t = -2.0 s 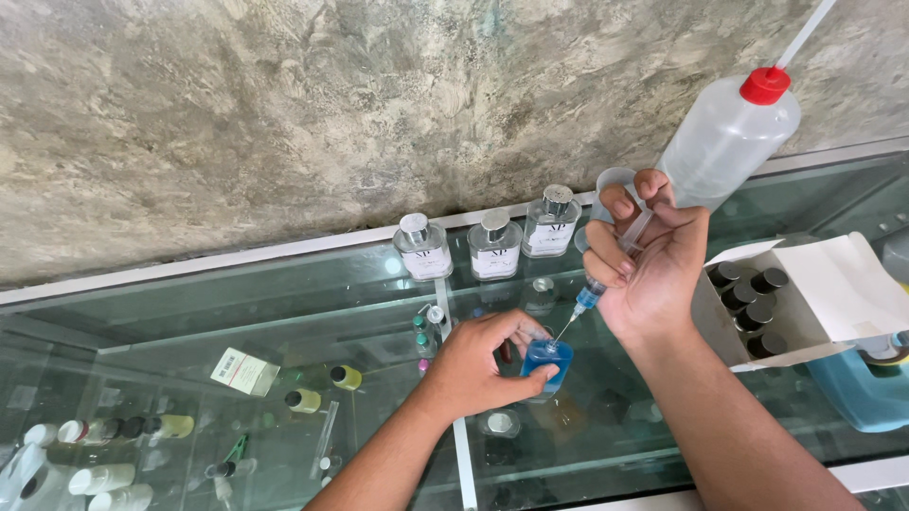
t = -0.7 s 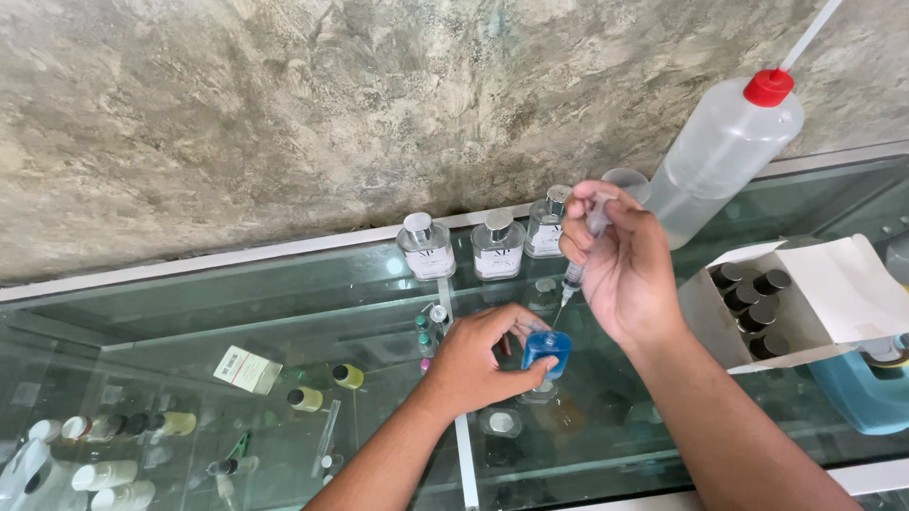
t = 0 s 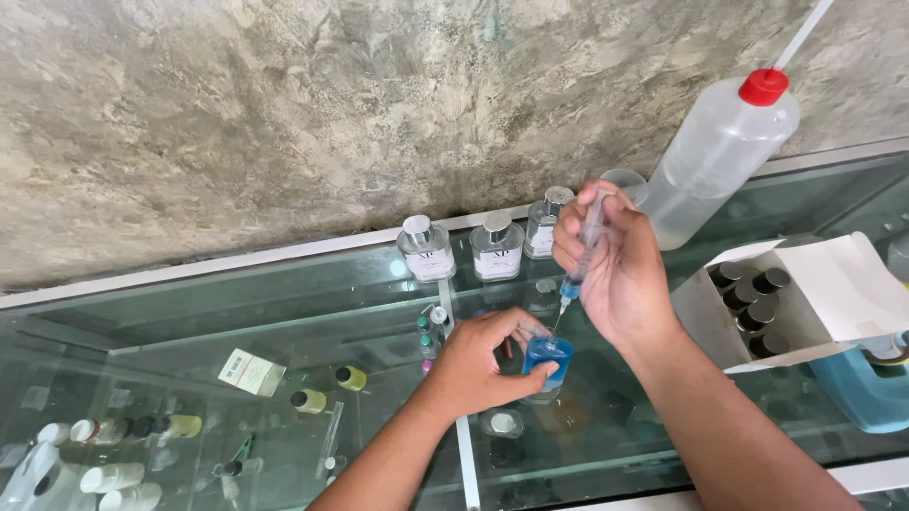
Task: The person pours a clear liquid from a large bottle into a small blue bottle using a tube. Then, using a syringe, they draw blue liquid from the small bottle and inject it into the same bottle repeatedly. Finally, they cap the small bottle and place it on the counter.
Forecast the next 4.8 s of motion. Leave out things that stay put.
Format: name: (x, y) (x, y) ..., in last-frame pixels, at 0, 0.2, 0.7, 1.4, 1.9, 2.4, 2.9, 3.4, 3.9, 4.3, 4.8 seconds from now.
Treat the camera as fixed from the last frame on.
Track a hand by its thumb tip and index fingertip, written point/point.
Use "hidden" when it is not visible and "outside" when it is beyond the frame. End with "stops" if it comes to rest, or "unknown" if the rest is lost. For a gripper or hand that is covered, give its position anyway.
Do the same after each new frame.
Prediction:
clear plastic syringe with needle: (582, 253) (585, 255) (583, 255) (580, 255) (586, 259) (591, 257) (592, 258) (595, 258) (595, 257) (600, 257) (605, 258)
right hand: (609, 201)/(588, 198) (614, 206)/(601, 209) (604, 198)/(584, 203) (606, 199)/(578, 209) (611, 200)/(598, 223) (625, 198)/(601, 213) (625, 195)/(606, 208) (633, 195)/(616, 208) (638, 194)/(613, 196) (650, 187)/(620, 192) (659, 186)/(628, 191)

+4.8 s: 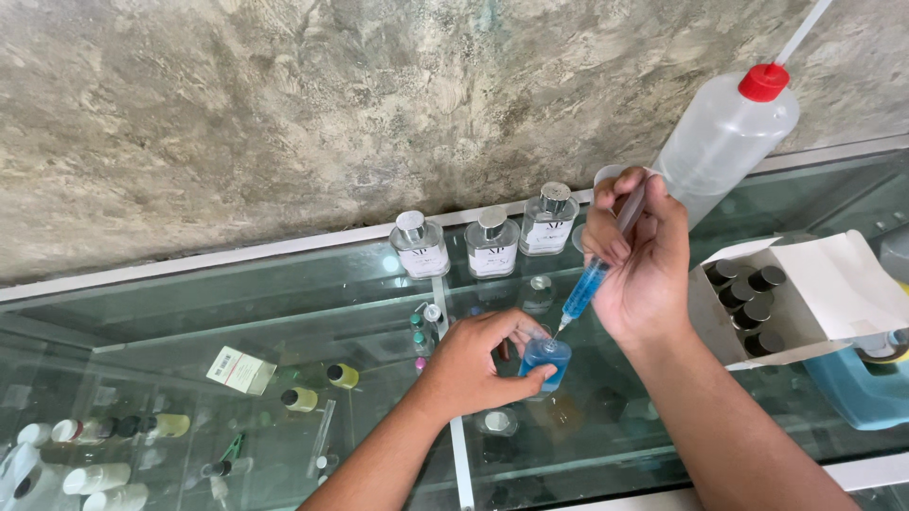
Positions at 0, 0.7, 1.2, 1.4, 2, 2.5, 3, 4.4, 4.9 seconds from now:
clear plastic syringe with needle: (602, 255) (600, 252) (621, 242) (620, 238) (613, 249) (620, 247) (622, 251) (621, 255) (617, 260)
right hand: (657, 182)/(627, 187) (653, 179)/(610, 139) (692, 170)/(651, 157) (673, 171)/(672, 131) (683, 176)/(651, 182) (699, 171)/(662, 175) (685, 174)/(659, 186) (668, 195)/(664, 189) (660, 205)/(663, 191)

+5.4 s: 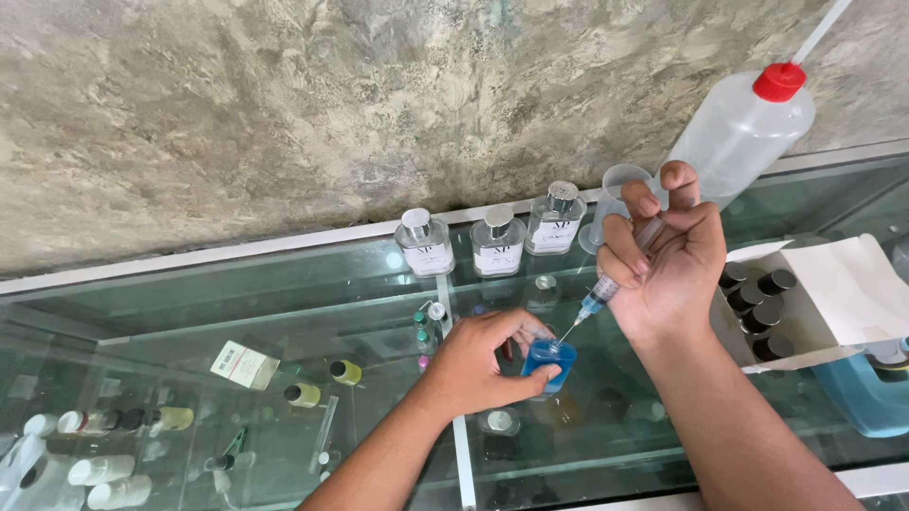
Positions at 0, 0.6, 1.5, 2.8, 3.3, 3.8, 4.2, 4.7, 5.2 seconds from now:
clear plastic syringe with needle: (622, 264) (629, 262) (585, 248) (586, 253) (596, 254) (595, 254) (602, 257) (610, 258) (604, 251)
right hand: (662, 216)/(675, 193) (676, 219)/(680, 186) (605, 203)/(586, 194) (614, 199)/(582, 195) (636, 196)/(598, 188) (633, 186)/(597, 184) (638, 192)/(613, 197) (657, 180)/(633, 188) (653, 187)/(610, 144)

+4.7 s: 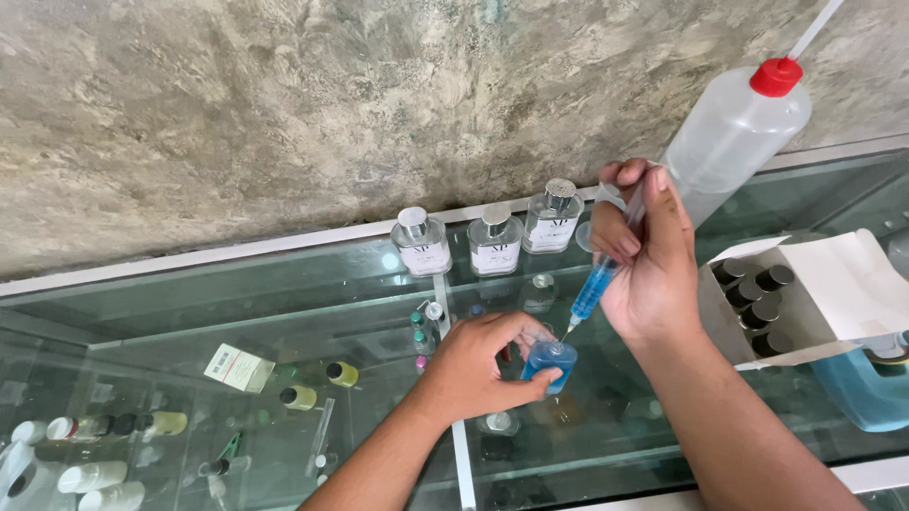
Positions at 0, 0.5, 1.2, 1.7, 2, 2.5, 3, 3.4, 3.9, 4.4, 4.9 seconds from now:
clear plastic syringe with needle: (608, 255) (602, 249) (628, 243) (640, 244) (643, 245) (638, 245) (629, 249) (638, 246) (646, 246) stops
small blue glass bottle: (548, 366) (549, 362) (547, 363) (545, 359) (544, 363) (538, 368) (537, 367) (536, 366) (534, 360) stops
right hand: (654, 176)/(631, 185) (651, 184)/(607, 141) (693, 174)/(672, 172) (731, 174)/(683, 188) (709, 173)/(687, 192) (691, 179)/(676, 198) (679, 186)/(665, 202) (691, 186)/(675, 191) (705, 192)/(691, 189) (702, 197)/(701, 192) (721, 205)/(706, 186)

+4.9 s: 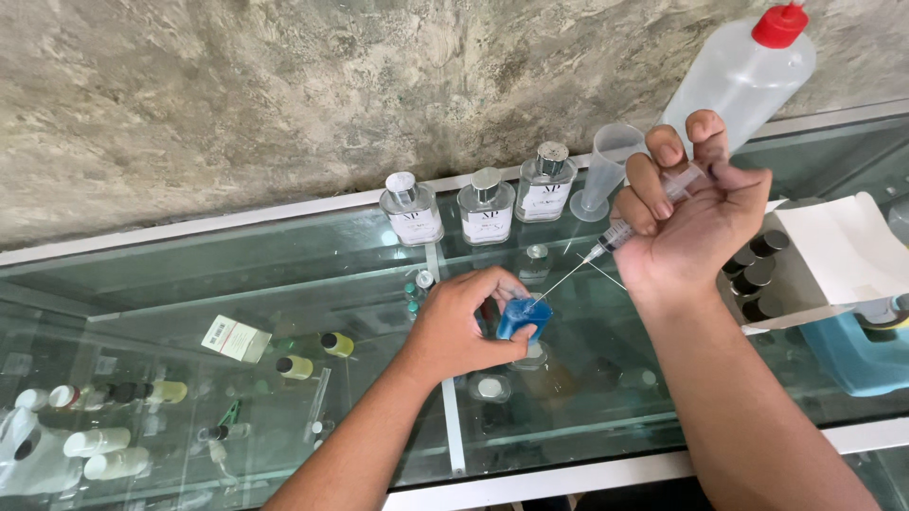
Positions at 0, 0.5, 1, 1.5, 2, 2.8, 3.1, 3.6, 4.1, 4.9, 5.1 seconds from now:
clear plastic syringe with needle: (642, 212) (600, 196) (601, 200) (598, 203) (606, 201) (597, 209) (605, 205) (617, 206) (608, 208) (597, 211) (595, 216)
left hand: (527, 336)/(522, 302) (527, 332)/(526, 298) (535, 340)/(532, 307) (529, 336)/(529, 304) (534, 337)/(533, 305) (535, 343)/(532, 311) (536, 342)/(535, 312) (536, 348)/(531, 322) (536, 348)/(531, 318) (534, 346)/(527, 313) (536, 341)/(526, 308)
right hand: (715, 164)/(701, 144) (634, 143)/(619, 141) (643, 133)/(619, 141) (640, 150)/(611, 153) (650, 128)/(610, 123) (636, 137)/(597, 121) (649, 131)/(606, 105) (664, 125)/(635, 115) (668, 125)/(621, 102) (649, 143)/(620, 91) (637, 153)/(623, 103)

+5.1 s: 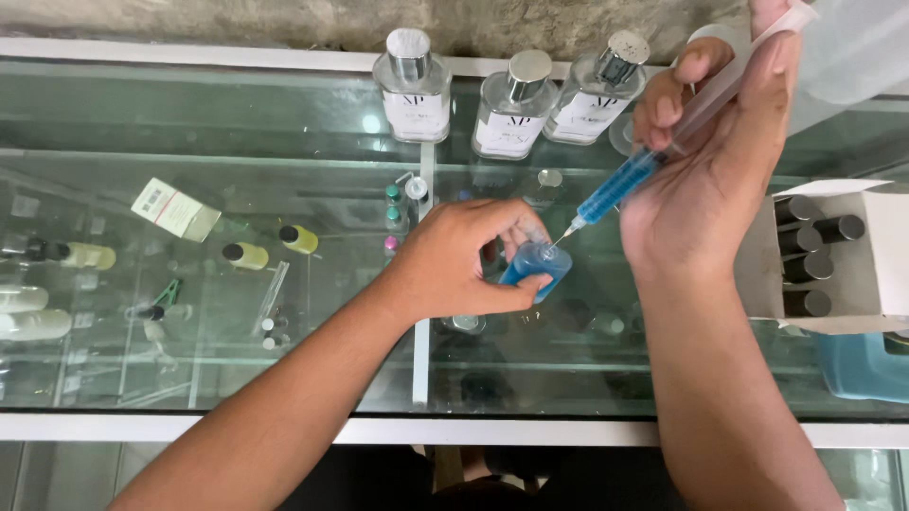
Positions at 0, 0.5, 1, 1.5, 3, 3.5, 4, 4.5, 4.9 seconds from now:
clear plastic syringe with needle: (665, 149) (661, 143) (662, 145) (685, 163) (723, 138) (725, 136) (725, 138) (721, 141) (716, 148)
right hand: (780, 68)/outside (756, 54)/(759, 39) (752, 61)/(722, 72) (813, 55)/(758, 101) (887, 39)/(865, 22) (896, 42)/(849, 44) (900, 49)/(826, 66) (853, 59)/(821, 83) (840, 76)/(814, 96)

